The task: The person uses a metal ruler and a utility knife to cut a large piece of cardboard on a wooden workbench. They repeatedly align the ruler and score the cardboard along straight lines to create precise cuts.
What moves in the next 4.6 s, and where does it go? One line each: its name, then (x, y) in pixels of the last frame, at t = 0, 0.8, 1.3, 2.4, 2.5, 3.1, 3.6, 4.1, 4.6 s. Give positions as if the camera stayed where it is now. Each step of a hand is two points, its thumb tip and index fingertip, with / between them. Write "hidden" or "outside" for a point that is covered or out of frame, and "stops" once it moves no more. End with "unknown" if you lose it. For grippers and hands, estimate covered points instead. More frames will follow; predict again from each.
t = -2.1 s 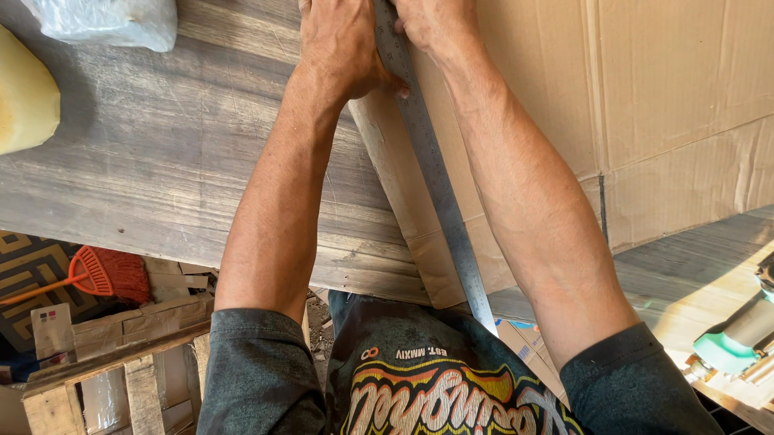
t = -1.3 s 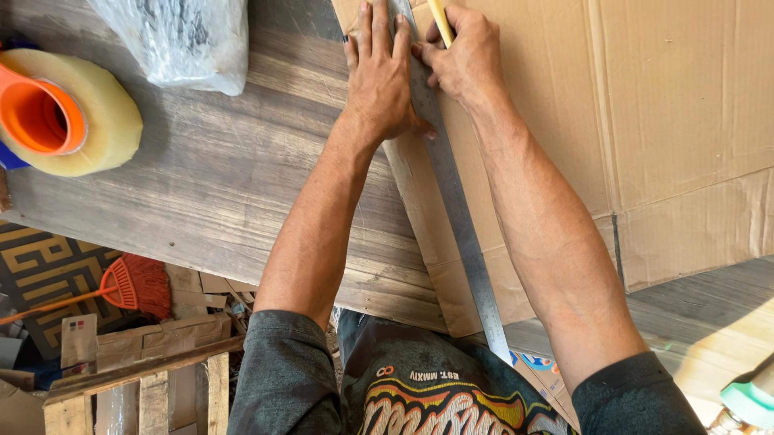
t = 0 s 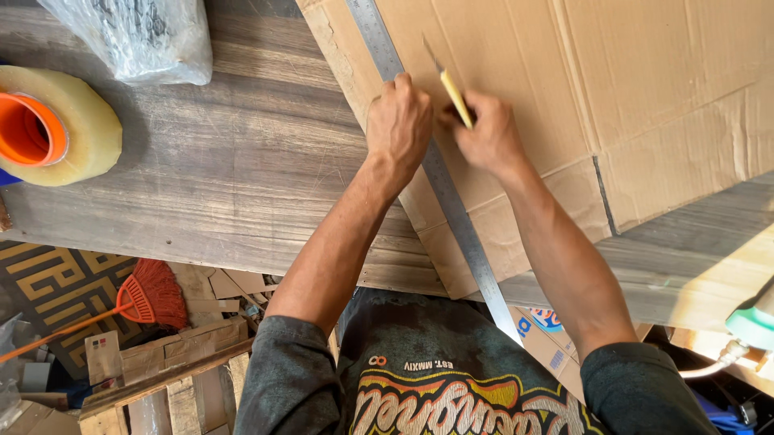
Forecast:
long metal ruler: (438, 175) (445, 188) (443, 184) (446, 192) stops
yellow-handled utility knife: (451, 89) (480, 201) (491, 218) (493, 230) (494, 233) (493, 231) (488, 232) stops
left hand: (413, 102)/(409, 110) (441, 195)/(429, 152) (462, 237)/(434, 163) (471, 249)/(456, 200) stops
right hand: (440, 118)/(445, 114) (466, 230)/(486, 221) (482, 248)/(489, 230) (481, 257)/(491, 244) stops

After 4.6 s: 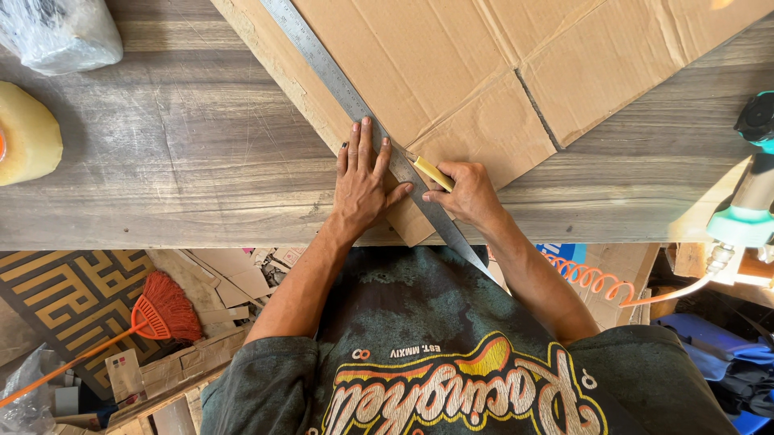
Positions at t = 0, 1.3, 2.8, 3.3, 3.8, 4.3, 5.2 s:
yellow-handled utility knife: (428, 169) (428, 167) (425, 167) (425, 167) (424, 167) (427, 166) (433, 150)
left hand: (415, 188)/(389, 141) (414, 189)/(388, 142) (413, 187)/(386, 141) (413, 187)/(386, 141) (414, 187)/(386, 142) (412, 187)/(386, 141) (394, 165)/(348, 99)
right hand: (428, 197)/(434, 184) (430, 196)/(434, 182) (429, 196)/(435, 182) (429, 197)/(433, 181) (430, 196)/(434, 182) (430, 194)/(434, 179) (421, 171)/(430, 169)

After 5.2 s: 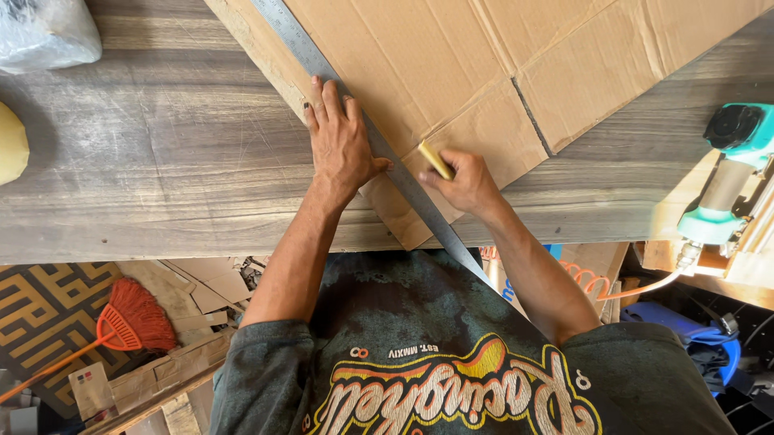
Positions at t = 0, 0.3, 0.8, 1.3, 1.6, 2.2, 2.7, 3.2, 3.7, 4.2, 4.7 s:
long metal ruler: (385, 151) (372, 140) (350, 109) (348, 102) (344, 97) (331, 81) (334, 77) stops
yellow-handled utility knife: (432, 157) (389, 85) outside outside outside outside stops
left hand: (393, 171)/(348, 105) (362, 136)/(347, 105) (320, 84)/(307, 58) (307, 69)/outside (310, 73)/outside (307, 69)/outside (308, 66)/outside unknown
right hand: (420, 178)/(429, 176) (375, 112)/(384, 107) (300, 9)/(308, 1) outside outside outside stops

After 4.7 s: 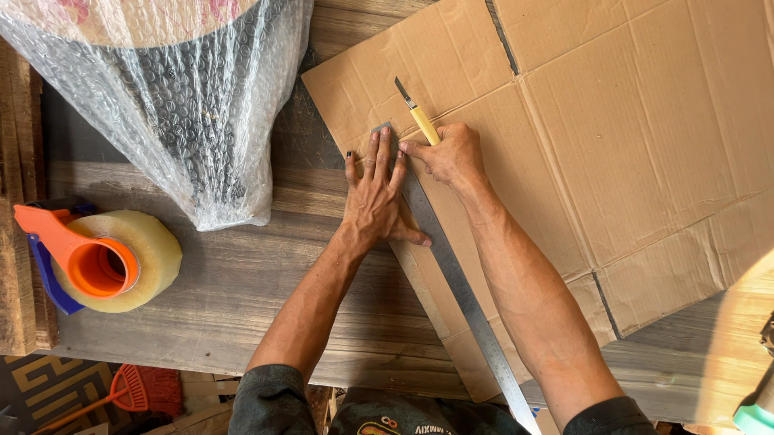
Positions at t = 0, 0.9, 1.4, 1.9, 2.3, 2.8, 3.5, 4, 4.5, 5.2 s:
long metal ruler: (450, 266) (462, 289) (475, 325) (486, 342) (486, 339) (479, 330) (477, 330) (455, 287) (458, 288) (455, 279)
yellow-handled utility knife: (421, 118) (465, 185) (493, 275) (493, 299) (491, 302) (488, 301) (486, 301) (490, 270) (444, 191) (408, 151)
left hand: (430, 247)/(402, 155) (430, 234)/(434, 239) (455, 294)/(449, 272) (483, 339)/(460, 282) (479, 338)/(458, 287) (478, 338)/(457, 288) (476, 340)/(453, 286) (432, 264)/(438, 259) (449, 277)/(416, 196) (447, 278)/(416, 186)
right hand: (401, 144)/(425, 156) (454, 201)/(470, 212) (482, 300)/(497, 286) (491, 333)/(501, 302) (493, 337)/(500, 304) (494, 336)/(499, 304) (490, 336)/(497, 304) (491, 295)/(492, 281) (450, 212)/(446, 184) (428, 184)/(409, 153)

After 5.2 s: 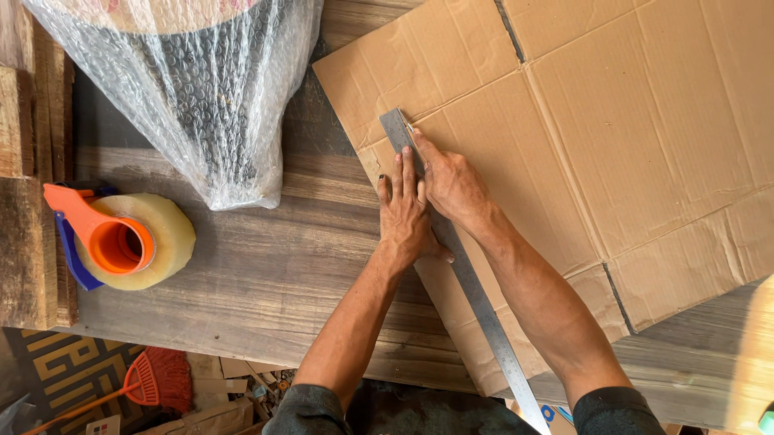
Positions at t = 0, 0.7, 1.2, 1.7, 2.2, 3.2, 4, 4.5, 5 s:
long metal ruler: (461, 263) (458, 255) (458, 257) (465, 269) (465, 274) (468, 284) (480, 298) (476, 301) (482, 306)
yellow-handled utility knife: (415, 132) (412, 128) (414, 134) (428, 164) (443, 196) (456, 221) (464, 243) (476, 264) (482, 280)
left hand: (452, 262)/(423, 170) (442, 244)/(422, 159) (441, 241)/(419, 165) (445, 241)/(419, 174) (440, 241)/(418, 169) (438, 236)/(436, 228) (453, 257)/(450, 244) (457, 265)/(453, 250) (465, 276)/(461, 273)
right hand: (434, 165)/(415, 134) (428, 159)/(410, 136) (430, 168)/(413, 143) (442, 194)/(428, 171) (458, 227)/(442, 203) (474, 254)/(455, 229) (484, 276)/(463, 247) (491, 295)/(473, 267) (497, 311)/(479, 282)

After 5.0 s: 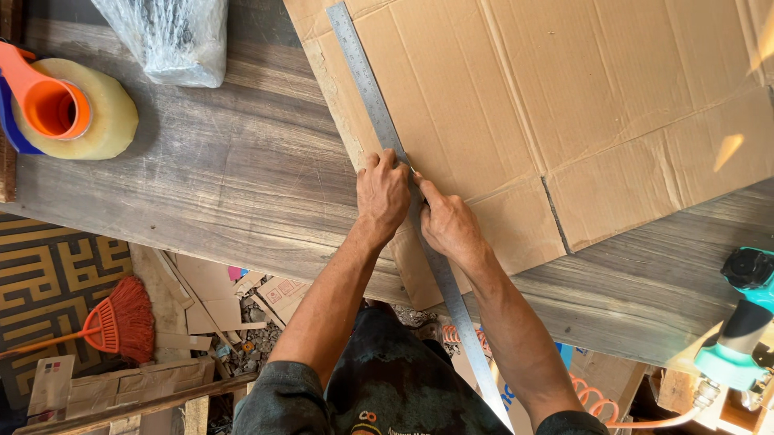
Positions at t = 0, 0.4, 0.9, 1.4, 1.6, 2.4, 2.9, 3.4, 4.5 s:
long metal ruler: (420, 211) (420, 215) (418, 208) (420, 212) (421, 215) (422, 222) (423, 227) (424, 229) (420, 212)
yellow-handled utility knife: (417, 176) (419, 182) (424, 192) (431, 210) (433, 216) (440, 237) (445, 255) (456, 282) (427, 196)
left hand: (403, 178)/(401, 178) (408, 194)/(404, 182) (410, 200)/(405, 177) (415, 209)/(410, 184) (419, 219)/(409, 184) stops
right hand: (430, 207)/(415, 180) (431, 214)/(416, 184) (437, 223)/(420, 194) (442, 243)/(429, 215) (444, 249)/(430, 221) (451, 271)/(438, 242) (454, 286)/(443, 259) (465, 315)/(453, 286) (434, 223)/(428, 193)

